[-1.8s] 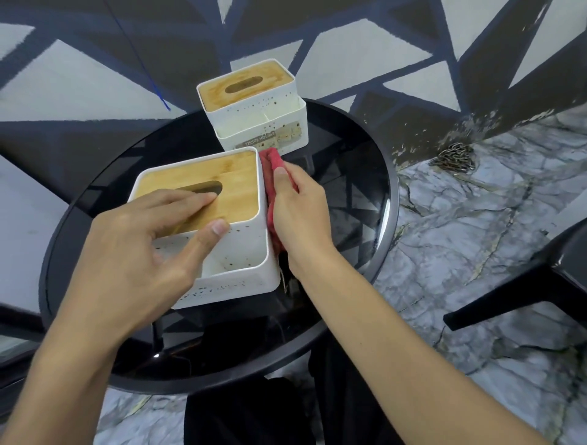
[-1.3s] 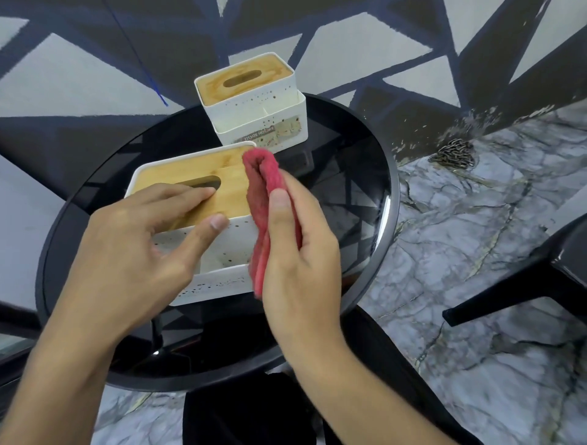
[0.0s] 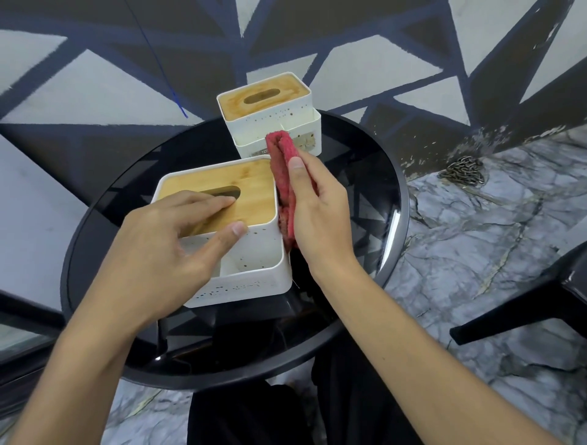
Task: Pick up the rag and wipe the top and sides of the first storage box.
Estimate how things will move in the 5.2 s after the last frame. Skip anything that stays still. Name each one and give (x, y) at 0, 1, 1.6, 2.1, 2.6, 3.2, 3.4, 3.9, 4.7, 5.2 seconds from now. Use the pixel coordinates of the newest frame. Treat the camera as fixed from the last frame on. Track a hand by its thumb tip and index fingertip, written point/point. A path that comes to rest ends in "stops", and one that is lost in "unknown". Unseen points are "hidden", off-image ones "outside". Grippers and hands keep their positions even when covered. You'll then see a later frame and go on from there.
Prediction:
red rag: (283, 182) (310, 205) (297, 213) (288, 220) (280, 238) (268, 185) (272, 195) (267, 249) (263, 182) (269, 222)
white storage box with wooden lid: (226, 229) (221, 228) (214, 227) (206, 227) (205, 228) (210, 226) (210, 226) (206, 228) stops
left hand: (246, 225)/(240, 202) (238, 195)/(219, 196) (226, 173)/(195, 205) (211, 254)/(206, 199) (223, 253)/(207, 199) (221, 244)/(204, 205) (221, 242)/(205, 205) (221, 243)/(204, 204) stops
right hand: (298, 160)/(279, 147) (326, 178)/(306, 162) (312, 185)/(294, 169) (303, 194)/(286, 177) (298, 212)/(277, 194) (277, 164)/(259, 159) (281, 173)/(258, 183) (283, 224)/(259, 209) (274, 166)/(256, 163) (280, 197)/(256, 206)

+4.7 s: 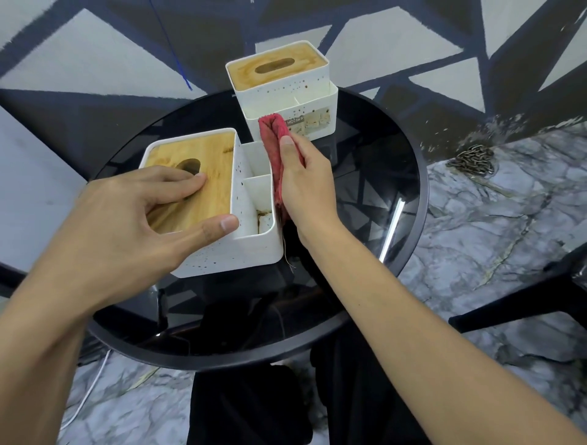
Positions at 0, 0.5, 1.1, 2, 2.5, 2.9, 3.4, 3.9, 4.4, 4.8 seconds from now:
red rag: (274, 158) (281, 201) (267, 163) (281, 213) (292, 225) (273, 149) (264, 171) (266, 203) (280, 235) (288, 255)
left hand: (231, 217)/(208, 177) (232, 216)/(210, 175) (234, 215)/(211, 177) (234, 213)/(207, 177) (233, 212)/(206, 172) (236, 232)/(220, 178) (232, 235)/(219, 180) (234, 232)/(220, 179) (235, 230)/(219, 184) (234, 230)/(217, 186)
right hand: (287, 141)/(268, 137) (294, 174)/(268, 183) (283, 150)/(268, 131) (295, 186)/(265, 186) (309, 191)/(285, 164) (282, 110)/(265, 121) (261, 130)/(257, 159) (264, 167)/(253, 181) (267, 190)/(269, 219) (269, 213)/(251, 233)

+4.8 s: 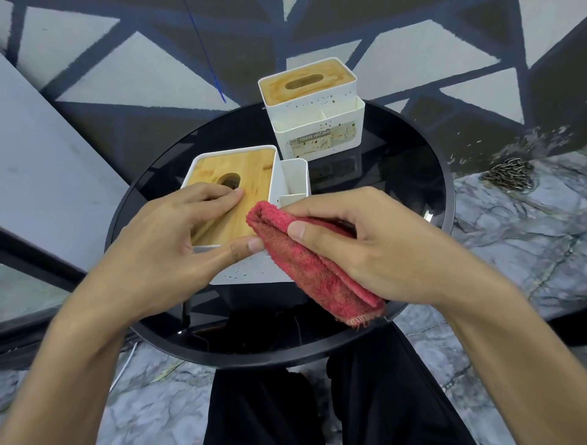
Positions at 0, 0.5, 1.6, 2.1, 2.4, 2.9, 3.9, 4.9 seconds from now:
red rag: (310, 263) (322, 153) (297, 208) (303, 230) (310, 242) (327, 256) (294, 170) (294, 209)
right hand: (294, 223)/(276, 241) (323, 116)/(312, 137) (294, 176)/(296, 191) (291, 191)/(291, 200) (285, 201)/(280, 197) (295, 220)/(285, 215) (295, 130)/(278, 131) (292, 174)/(275, 170)

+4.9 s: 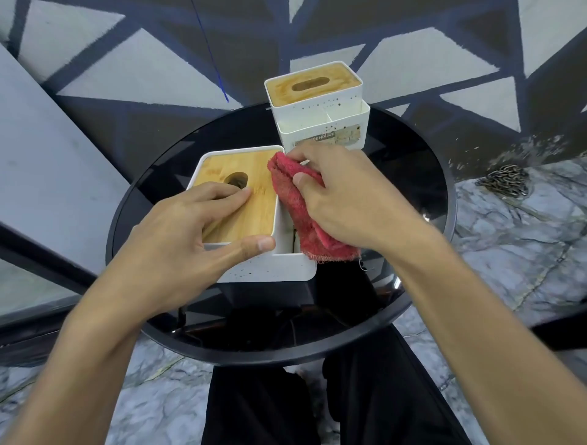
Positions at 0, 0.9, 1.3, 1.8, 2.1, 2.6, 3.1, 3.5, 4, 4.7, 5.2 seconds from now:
red rag: (301, 209) (316, 269) (322, 269) (335, 256) (350, 253) (369, 244) (360, 237) (321, 230) (310, 217) (293, 248) (312, 201)
left hand: (271, 237)/(255, 188) (270, 241)/(251, 190) (269, 241)/(252, 189) (263, 242)/(252, 188) (261, 246)/(249, 192) (299, 199)/(252, 187) (301, 187)/(260, 187) (267, 231)/(255, 198) (268, 229)/(258, 197) (268, 223)/(257, 194) (267, 221)/(259, 194)
right hand: (300, 174)/(283, 170) (298, 221)/(284, 231) (310, 229)/(283, 232) (337, 212)/(310, 199) (362, 213)/(334, 198) (384, 211)/(365, 192) (386, 206)/(369, 188) (347, 203)/(336, 183) (317, 201)/(324, 173) (305, 227)/(306, 195) (323, 186)/(322, 159)

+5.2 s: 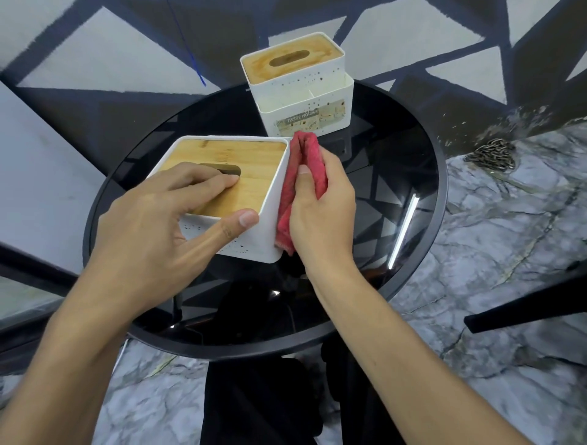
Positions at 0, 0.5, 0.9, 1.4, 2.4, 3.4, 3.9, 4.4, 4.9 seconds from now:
red rag: (297, 184) (277, 233) (296, 194) (269, 191) (298, 169) (284, 227) (300, 191) (297, 177) (269, 242)
white storage box with wooden lid: (227, 196) (230, 194) (227, 192) (225, 192) (220, 193) (215, 192) stops
right hand: (308, 166)/(305, 137) (288, 219)/(291, 178) (306, 176)/(299, 153) (282, 181)/(282, 139) (305, 156)/(301, 124) (293, 207)/(286, 174) (304, 178)/(296, 155) (303, 159)/(297, 133) (280, 225)/(281, 188)

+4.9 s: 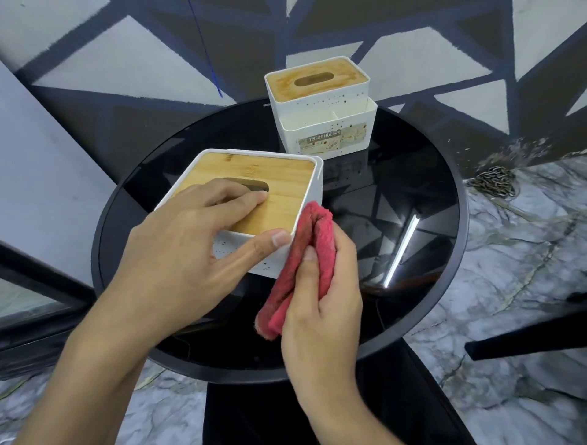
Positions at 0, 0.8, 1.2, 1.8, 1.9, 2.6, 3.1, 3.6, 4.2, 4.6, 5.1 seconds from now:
red rag: (297, 264) (360, 260) (359, 251) (350, 251) (348, 253) (340, 248) (319, 211) (302, 249) (308, 241) (320, 193) (300, 269)
white storage box with wooden lid: (246, 211) (249, 207) (255, 214) (271, 219) (271, 220) (265, 214) (268, 209) (264, 211) (263, 213) stops
left hand: (284, 226)/(268, 195) (287, 208)/(272, 187) (315, 178)/(254, 192) (311, 226)/(278, 188) (283, 281)/(277, 193) (284, 271)/(277, 191) (282, 260)/(283, 190) (282, 264)/(281, 193) (282, 264)/(281, 193) stops
right hand: (310, 247)/(312, 210) (370, 230)/(361, 216) (370, 222)/(363, 205) (363, 223)/(362, 200) (359, 224)/(357, 202) (350, 219)/(347, 197) (330, 191)/(326, 173) (307, 229)/(311, 195) (321, 218)/(312, 198) (328, 174)/(317, 161) (308, 246)/(305, 214)

